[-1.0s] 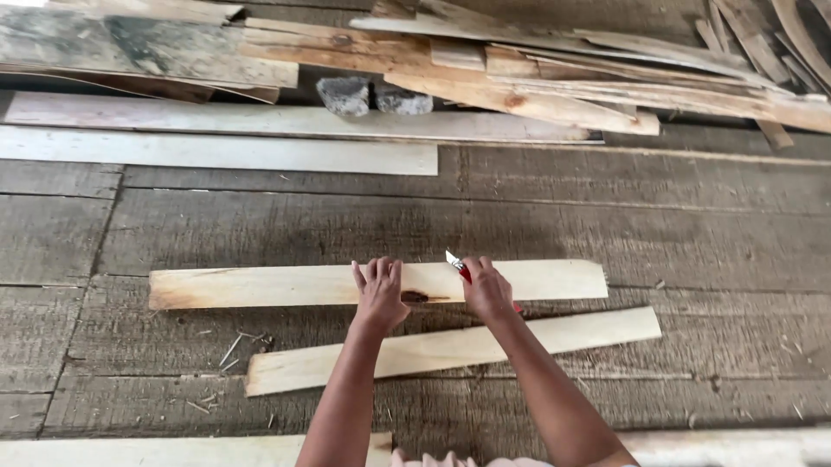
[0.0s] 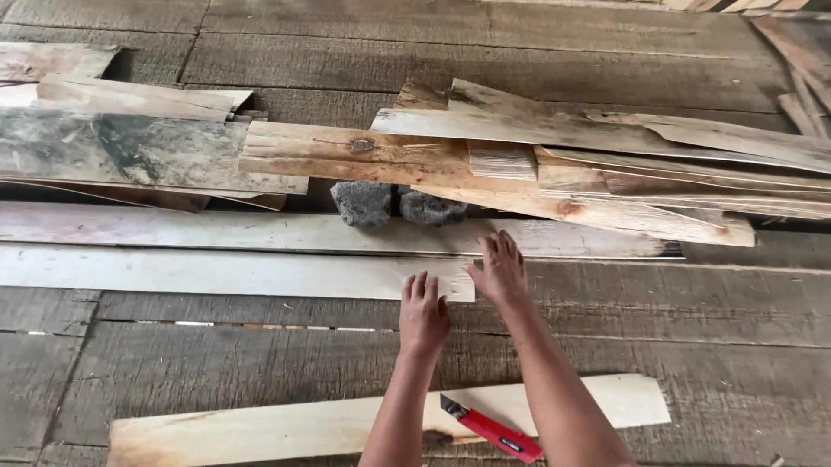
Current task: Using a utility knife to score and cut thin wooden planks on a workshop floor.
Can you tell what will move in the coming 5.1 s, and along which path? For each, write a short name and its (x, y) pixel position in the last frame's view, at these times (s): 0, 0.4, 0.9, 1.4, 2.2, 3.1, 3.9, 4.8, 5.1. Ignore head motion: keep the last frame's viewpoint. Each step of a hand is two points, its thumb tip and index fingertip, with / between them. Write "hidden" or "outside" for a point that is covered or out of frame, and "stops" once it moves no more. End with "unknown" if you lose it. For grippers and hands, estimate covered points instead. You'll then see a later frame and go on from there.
red utility knife: (493, 431) (493, 431) (493, 431) (493, 431) (515, 443) outside outside outside outside
long pale pinkish plank with a dark tip: (325, 233) (342, 233) (359, 234) (368, 241) (352, 399) (271, 437) outside outside outside
left hand: (443, 298)/(435, 278) (434, 269)/(434, 256) (426, 268)/(430, 258) (384, 237)/(389, 245) (367, 430)/(368, 434) outside outside/(438, 454) outside outside
right hand: (468, 268)/(478, 243) (464, 264)/(483, 225) (467, 255)/(482, 225) (481, 261)/(482, 248) outside/(498, 459) outside outside outside/(518, 446) outside

